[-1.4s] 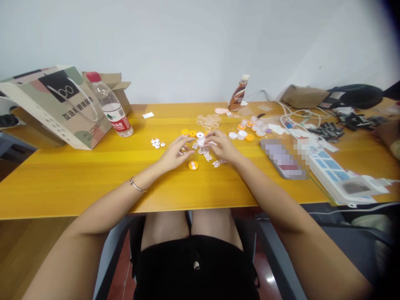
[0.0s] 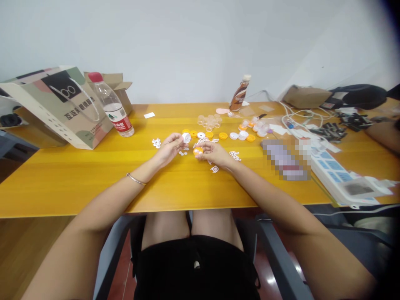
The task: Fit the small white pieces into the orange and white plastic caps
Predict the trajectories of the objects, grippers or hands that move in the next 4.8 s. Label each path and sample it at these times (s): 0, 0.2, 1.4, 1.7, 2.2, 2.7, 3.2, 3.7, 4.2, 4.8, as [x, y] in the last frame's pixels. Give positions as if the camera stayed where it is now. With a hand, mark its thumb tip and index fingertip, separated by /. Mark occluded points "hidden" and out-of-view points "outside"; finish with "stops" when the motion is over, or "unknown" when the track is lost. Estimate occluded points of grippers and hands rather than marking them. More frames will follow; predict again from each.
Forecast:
white plastic cap: [186, 138] [188, 141] [190, 146] [193, 149] [193, 152] [184, 166] stops
left hand: [184, 137]/[181, 139] [187, 143]/[189, 132] [192, 150]/[191, 140] [193, 153]/[195, 144] [193, 156]/[200, 149] [185, 170]/[189, 165] [190, 154]/[194, 152] [190, 154]/[193, 153] [189, 153]/[192, 154] [189, 157]/[190, 157]
right hand: [195, 157]/[196, 148] [196, 155]/[196, 147] [196, 153]/[195, 145] [196, 155]/[192, 147] [196, 158]/[194, 149] [196, 155]/[195, 145] [195, 160]/[193, 150] [194, 160]/[192, 148] [193, 160]/[190, 150] [193, 162]/[189, 155]

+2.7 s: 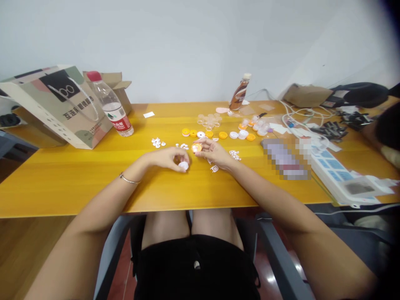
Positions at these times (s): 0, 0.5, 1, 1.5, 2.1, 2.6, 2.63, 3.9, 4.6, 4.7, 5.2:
orange plastic cap: [197, 148] [196, 152] [196, 151] [195, 153] [194, 154] stops
left hand: [185, 170]/[189, 165] [190, 154]/[194, 152] [190, 153]/[193, 152] [189, 153]/[192, 153] [189, 156]/[190, 157] [188, 158]/[189, 157] [188, 158]/[188, 157] [191, 160]/[188, 159] [188, 154]/[188, 155] [187, 154]/[188, 155] [190, 152]/[188, 150]
right hand: [196, 154]/[195, 144] [194, 159]/[193, 149] [194, 159]/[192, 148] [193, 160]/[190, 150] [193, 161]/[189, 154] [192, 163]/[188, 155] [192, 163]/[188, 155] [192, 164]/[186, 155] [191, 164]/[186, 157] [191, 164]/[185, 156] [191, 162]/[188, 151]

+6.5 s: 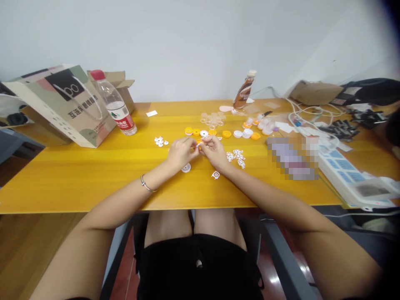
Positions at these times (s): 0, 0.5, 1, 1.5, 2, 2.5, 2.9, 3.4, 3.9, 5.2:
white plastic cap: [186, 167] [186, 167] [186, 167] [187, 164] [188, 143] [195, 147] [195, 148] [194, 148] [196, 149] [197, 164]
left hand: [196, 147]/[195, 147] [196, 148]/[195, 149] [196, 149]/[191, 145] [188, 168]/[190, 163] [188, 147]/[190, 138] [195, 152]/[197, 145] [197, 153]/[196, 145] [197, 151]/[194, 146] [197, 155]/[197, 147] [200, 170]/[204, 160]
right hand: [198, 143]/[204, 143] [198, 144]/[203, 143] [197, 147]/[200, 144] [200, 145]/[202, 141] [197, 151]/[199, 142] [196, 154]/[197, 145] [196, 154]/[197, 145] [196, 153]/[194, 144] [196, 155]/[191, 144] [221, 150]/[227, 148]

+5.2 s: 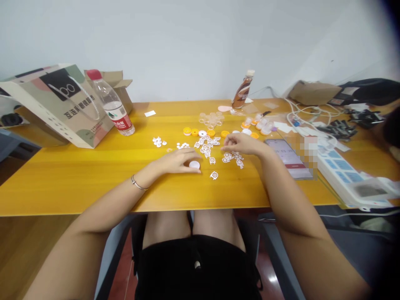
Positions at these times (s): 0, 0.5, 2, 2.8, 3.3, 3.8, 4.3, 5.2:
small white patterned piece: [214, 175] hidden [199, 147] [197, 149] [198, 150] [199, 152] [198, 151] [206, 139]
left hand: [198, 171]/[202, 161] [207, 178]/[218, 180] [192, 146]/[198, 143] [194, 150]/[198, 146] [194, 149]/[198, 148] [194, 151]/[201, 149] [195, 149]/[199, 146] [201, 152]/[207, 145]
right hand: [219, 150]/[225, 149] [230, 143]/[235, 145] [199, 146]/[203, 147] [198, 149]/[199, 150] [197, 151]/[199, 151] [198, 149]/[200, 151] [198, 152]/[199, 152] [207, 139]/[210, 135]

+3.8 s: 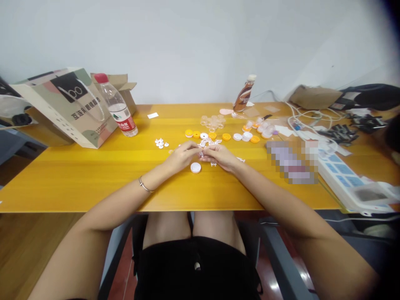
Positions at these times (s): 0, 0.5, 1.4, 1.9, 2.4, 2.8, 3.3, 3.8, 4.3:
small white patterned piece: [201, 154] [200, 152] [209, 141] [209, 142] [203, 147] [201, 149] [200, 153] [200, 153] [197, 151]
left hand: [196, 153]/[203, 151] [197, 151]/[201, 148] [203, 154]/[209, 147] [211, 168]/[210, 168] [191, 144]/[193, 143] [199, 152]/[201, 146] [199, 152]/[201, 150] [198, 151]/[200, 150] [200, 153]/[198, 148]
right hand: [200, 151]/[202, 153] [200, 154]/[201, 154] [209, 141]/[212, 137] [208, 142]/[210, 138] [204, 147]/[206, 144] [204, 149]/[203, 146] [201, 153]/[198, 150] stops

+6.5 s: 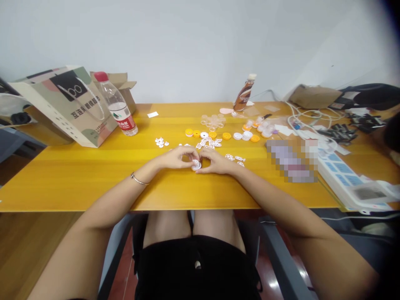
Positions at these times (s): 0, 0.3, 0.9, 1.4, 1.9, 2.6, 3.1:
white plastic cap: [196, 166] [196, 166] [195, 165] [201, 162] [202, 157] [200, 150] [199, 151]
small white patterned piece: [196, 163] [195, 160] [196, 162] [201, 161] [202, 156] hidden hidden
clear plastic cover: hidden hidden hidden hidden [209, 123] [196, 148] [198, 150]
left hand: [197, 165]/[198, 163] [196, 162]/[198, 160] [197, 164]/[199, 163] [211, 126]/[212, 120] [215, 124]/[214, 120] [198, 150]/[197, 143] [196, 150]/[201, 143]
right hand: [196, 172]/[201, 165] [196, 172]/[200, 164] [195, 172]/[197, 165] [202, 170]/[200, 161] [203, 164]/[198, 155] [197, 156]/[195, 152] [196, 158]/[194, 156]

